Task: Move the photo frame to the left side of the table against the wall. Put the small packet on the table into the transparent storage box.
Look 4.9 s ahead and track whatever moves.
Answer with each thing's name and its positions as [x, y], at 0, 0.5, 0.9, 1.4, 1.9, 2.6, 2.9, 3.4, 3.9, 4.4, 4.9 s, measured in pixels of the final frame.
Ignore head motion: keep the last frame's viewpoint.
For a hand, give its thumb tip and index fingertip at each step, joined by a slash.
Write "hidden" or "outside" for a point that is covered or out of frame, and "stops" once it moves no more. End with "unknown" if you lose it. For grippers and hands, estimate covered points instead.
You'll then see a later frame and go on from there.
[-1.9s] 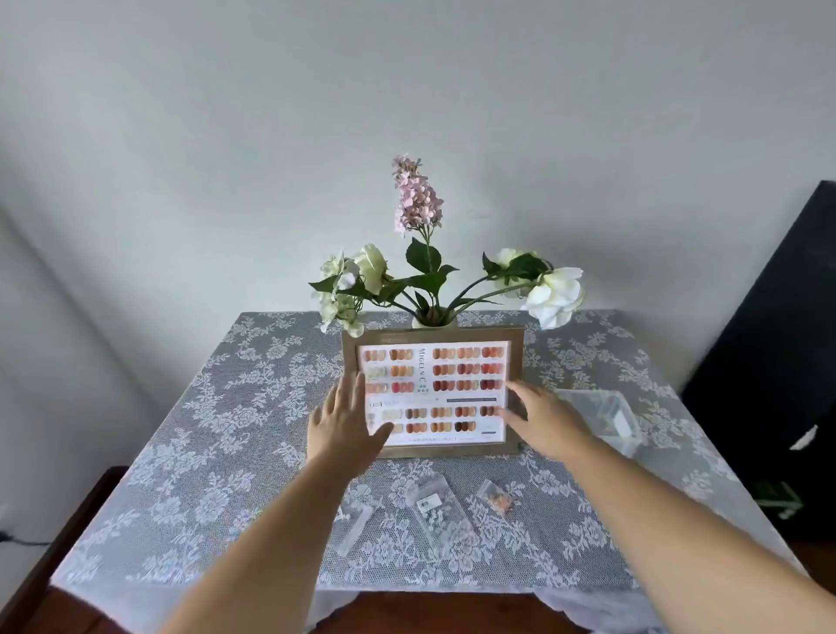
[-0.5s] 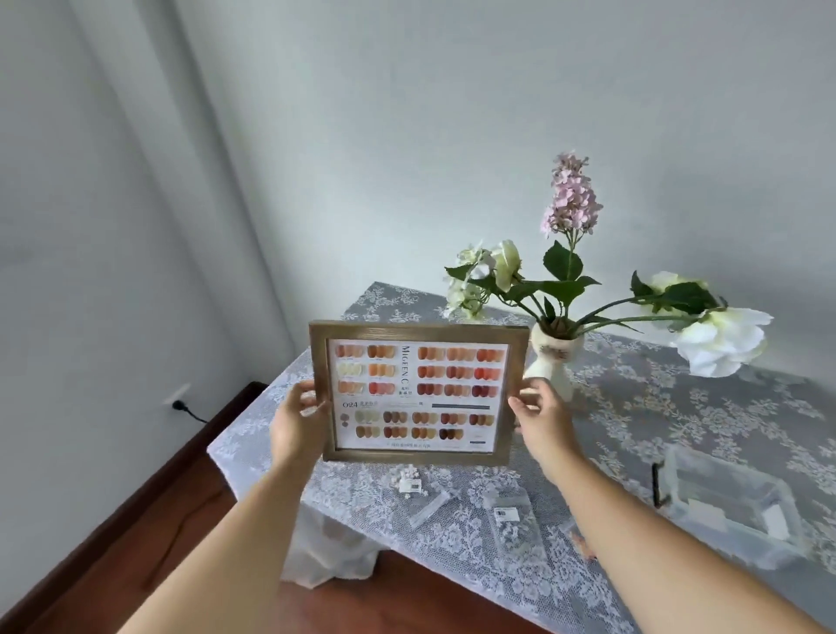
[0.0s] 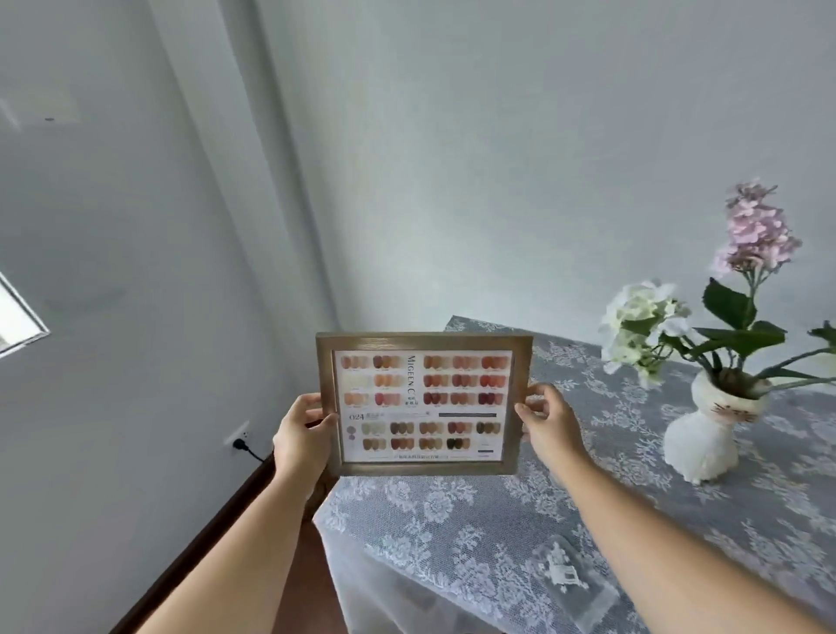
framed nail colour chart: [423, 404] [449, 345] [475, 314] [505, 306] [507, 319] [505, 317] stops
clear packet of white pieces: [572, 580] [572, 580] [572, 580] [572, 580] [572, 580] [572, 580] [572, 580] [572, 580] [572, 580] [604, 527] [821, 551]
clear packet of grey beads: [687, 628] [687, 628] [687, 628] [687, 628] [687, 628] [687, 628] [687, 628] [687, 628] [687, 628] [744, 602] outside
left hand: [333, 410]/[330, 397] [377, 345]/[376, 335] [412, 307]/[413, 297] [446, 298]/[448, 290] [447, 308]/[450, 299] [450, 308]/[441, 296] [453, 326]/[447, 312] [534, 502]/[532, 464] [558, 593]/[571, 541] [605, 505]/[607, 505] [807, 522]/[799, 519]
right hand: [518, 403]/[522, 396] [527, 349]/[530, 343] [542, 318]/[546, 315] [564, 312]/[569, 308] [569, 327]/[576, 322] [559, 328]/[571, 320] [548, 351]/[556, 342] [630, 535]/[633, 506] outside/[656, 558] [735, 557]/[731, 546] outside

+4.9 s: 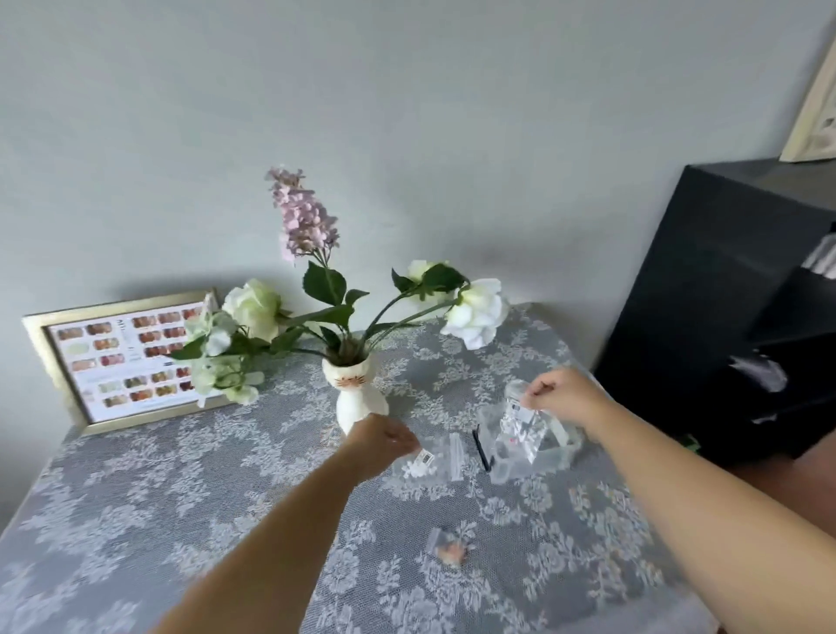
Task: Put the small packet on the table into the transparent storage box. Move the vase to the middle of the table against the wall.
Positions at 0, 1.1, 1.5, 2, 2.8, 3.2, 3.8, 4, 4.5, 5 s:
clear packet of white pieces: [432, 460] [492, 405] [525, 432] hidden hidden hidden hidden hidden hidden hidden
small packet of orange pieces: [447, 548] [447, 548] [447, 548] [447, 548] [454, 537] [482, 436] [520, 436] [522, 445] hidden hidden
left hand: [417, 445]/[415, 444] [465, 401]/[469, 404] [510, 410]/[508, 410] [464, 435]/[467, 418] [452, 535]/[450, 529] [472, 430]/[472, 431] [518, 441]/[519, 429] [508, 430]/[508, 410] [394, 447]/[383, 430] [362, 435]/[337, 398]
right hand: [525, 405]/[525, 400] [568, 412]/[567, 407] [573, 424]/[565, 409] [538, 420]/[528, 379] [527, 472]/[494, 396] [554, 462]/[520, 388] [566, 461]/[534, 394] [566, 460]/[536, 391] [443, 432]/[435, 394] [380, 428]/[379, 391]

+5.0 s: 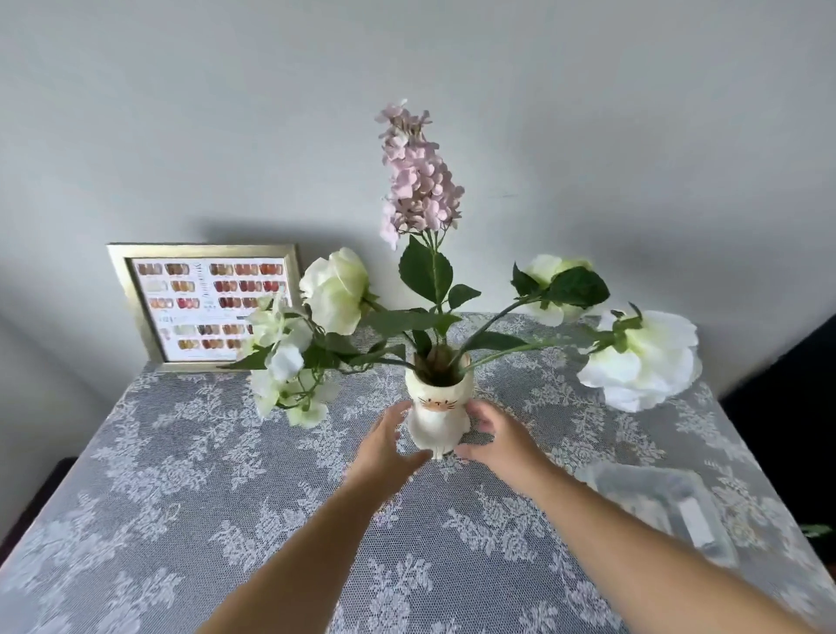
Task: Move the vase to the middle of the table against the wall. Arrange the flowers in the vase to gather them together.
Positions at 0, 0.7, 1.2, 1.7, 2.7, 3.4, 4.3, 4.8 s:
white cat-shaped vase: [439, 413] [436, 401] [430, 322] stops
pink lilac stem: [418, 177] [420, 166] [414, 101] [423, 112] stops
white hydrangea stem: [287, 363] [287, 347] [304, 252] [316, 262] [327, 236] [333, 238] [407, 226] [415, 237]
large white rose: [643, 359] [637, 360] [600, 256] [589, 272] [580, 245] [567, 245] [479, 237] [465, 253]
pale green-white rose: [334, 290] [338, 279] [345, 209] [344, 219] [349, 205] stops
pale rose with dark leaves: [559, 289] [564, 288] [548, 221] [564, 234] [559, 222] stops
left hand: [432, 457]/[409, 402] [434, 438]/[417, 397] [427, 354]/[411, 319] [430, 343]/[414, 309] [414, 293]/[412, 279] [351, 238]/[325, 225] [405, 250]/[398, 233] [412, 272]/[413, 249]
right hand: [455, 454]/[460, 406] [437, 438]/[452, 392] [427, 353]/[440, 317] [433, 341]/[440, 308] [505, 278]/[507, 277] [560, 243]/[592, 239] [474, 252]/[485, 254] [458, 280]/[466, 282]

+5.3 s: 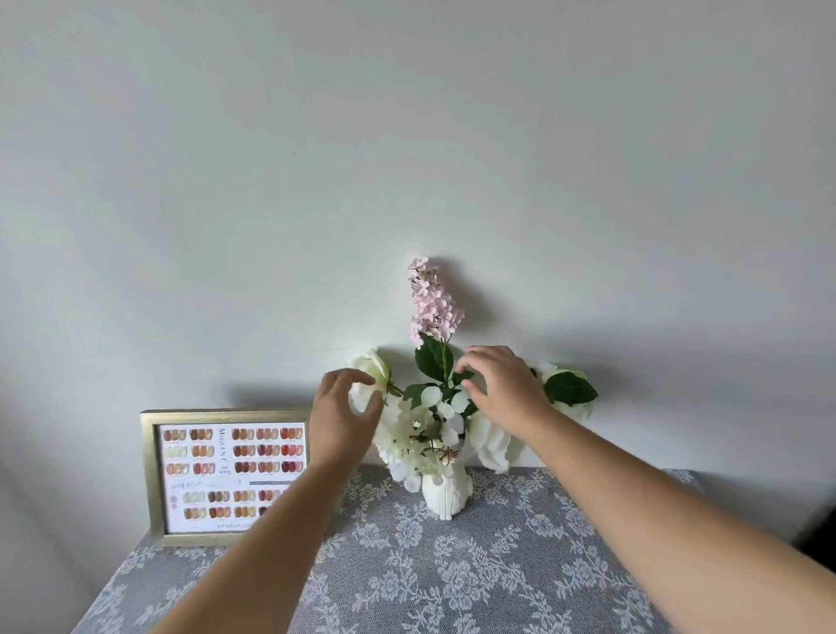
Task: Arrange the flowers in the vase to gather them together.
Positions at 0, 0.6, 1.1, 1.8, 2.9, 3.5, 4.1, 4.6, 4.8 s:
large white rose: [494, 439] [494, 439] [494, 439] [494, 439] [484, 424] [484, 447] stops
pale green-white rose: [370, 375] [369, 378] [380, 378] [413, 386] [412, 394] stops
pale rose with dark leaves: [567, 392] [567, 392] [567, 392] [567, 392] [567, 392] [568, 385] [558, 370] [501, 361] [484, 372]
left hand: [382, 393]/[376, 382] [366, 384]/[356, 381] [383, 388]/[379, 390] [412, 405]/[420, 400] [435, 427]/[427, 389] [444, 413]/[423, 394] [445, 413]/[425, 390] [440, 419]/[426, 375] [440, 421]/[431, 380]
right hand: [463, 383]/[457, 372] [439, 379]/[437, 371] [448, 354]/[451, 362] [444, 360]/[447, 365] [480, 424]/[487, 445] [560, 382]/[589, 374] [550, 367]/[562, 361] [485, 378]/[498, 367] [469, 394]/[482, 384]

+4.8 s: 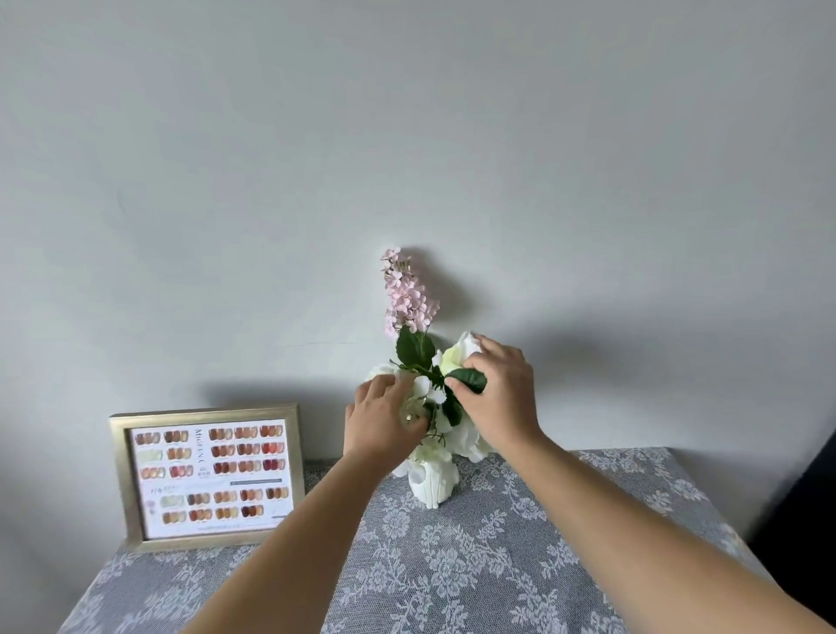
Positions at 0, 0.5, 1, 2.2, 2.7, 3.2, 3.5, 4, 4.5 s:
pink lilac stem: [408, 294] [408, 294] [408, 294] [408, 294] [408, 294] [403, 298] [407, 307] [403, 329] [409, 336]
pale rose with dark leaves: [462, 361] [452, 353] [439, 373] [450, 381] [445, 380] [448, 389] stops
left hand: [421, 412]/[411, 372] [429, 398]/[417, 352] [423, 409]/[412, 351] [411, 420]/[385, 380] [410, 428]/[384, 385] [407, 415]/[387, 383] [407, 413]/[387, 382] [407, 413]/[382, 379] [410, 413]/[383, 387]
right hand: [449, 384]/[461, 373] [441, 376]/[455, 370] [435, 393]/[436, 392] [461, 398]/[465, 367] [455, 400]/[457, 370] [415, 341]/[425, 341] [416, 346]/[423, 340] [422, 372]/[441, 373] [447, 375]/[444, 373]

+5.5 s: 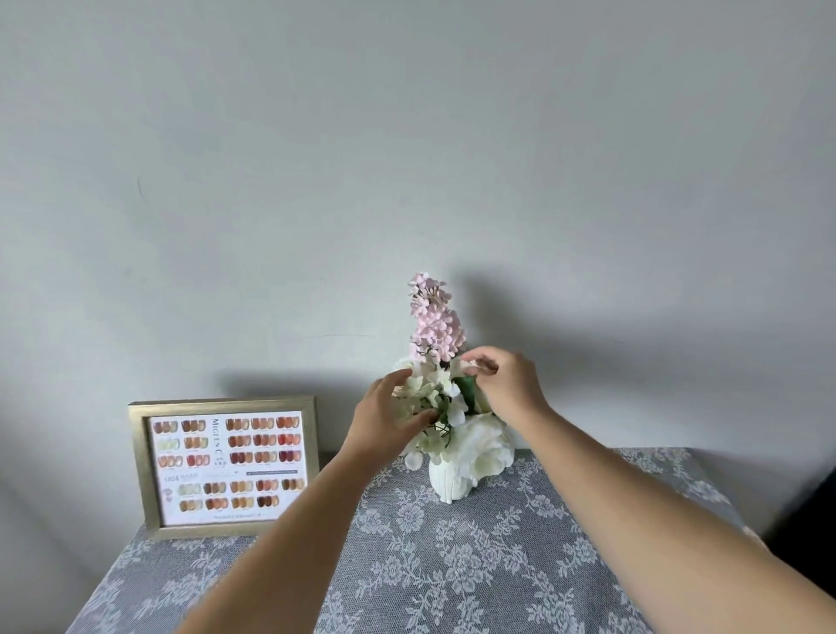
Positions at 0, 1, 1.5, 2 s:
large white rose: [481, 446] [481, 446] [481, 446] [494, 430]
left hand: [435, 411]/[411, 371] [424, 440]/[397, 386] [416, 450]/[398, 401] [430, 465]/[422, 414]
right hand: [475, 367]/[460, 360] [485, 454]/[507, 385] [507, 463]/[516, 419] [495, 434]/[509, 417]

